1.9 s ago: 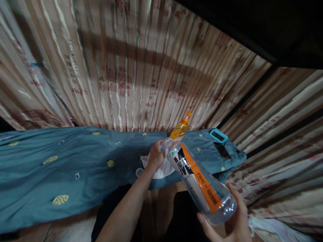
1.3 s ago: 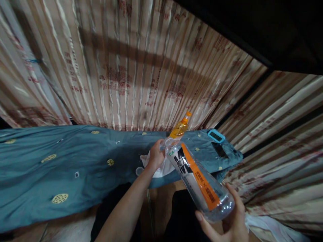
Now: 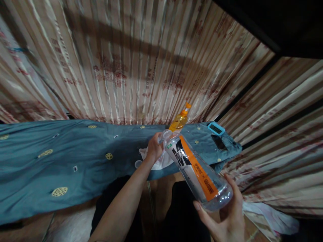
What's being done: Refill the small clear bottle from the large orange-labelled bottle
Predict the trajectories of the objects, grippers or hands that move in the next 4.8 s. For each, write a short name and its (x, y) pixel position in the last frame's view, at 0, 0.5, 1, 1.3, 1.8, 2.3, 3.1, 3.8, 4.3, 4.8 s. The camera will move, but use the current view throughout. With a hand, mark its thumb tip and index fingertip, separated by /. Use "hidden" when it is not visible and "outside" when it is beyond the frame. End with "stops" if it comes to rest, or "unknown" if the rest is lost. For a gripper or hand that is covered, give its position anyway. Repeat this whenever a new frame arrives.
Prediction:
right hand: (196, 198)/(226, 176) (195, 200)/(226, 177) (196, 201)/(227, 177) (196, 201)/(226, 178) (196, 201)/(227, 177) (195, 202)/(227, 179) (196, 201)/(230, 179) (194, 202)/(229, 179) (195, 203)/(230, 180) (192, 204)/(229, 178)

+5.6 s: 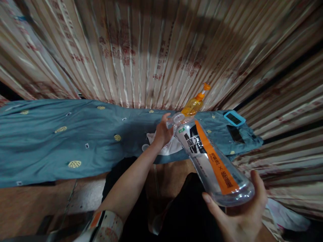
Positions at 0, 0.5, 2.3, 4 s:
left hand: (178, 123)/(171, 115) (179, 124)/(173, 116) (175, 124)/(176, 122) (176, 123)/(175, 121)

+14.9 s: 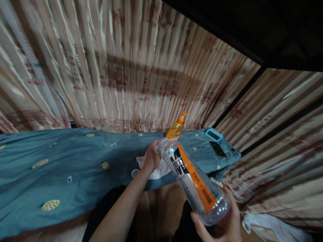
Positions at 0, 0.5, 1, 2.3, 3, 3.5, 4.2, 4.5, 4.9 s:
right hand: (194, 208)/(225, 189) (194, 208)/(224, 191) (195, 209)/(225, 191) (194, 212)/(226, 194) (193, 213)/(226, 192) (193, 211)/(226, 190) (194, 213)/(227, 191) (195, 215)/(229, 191) (195, 212)/(230, 190)

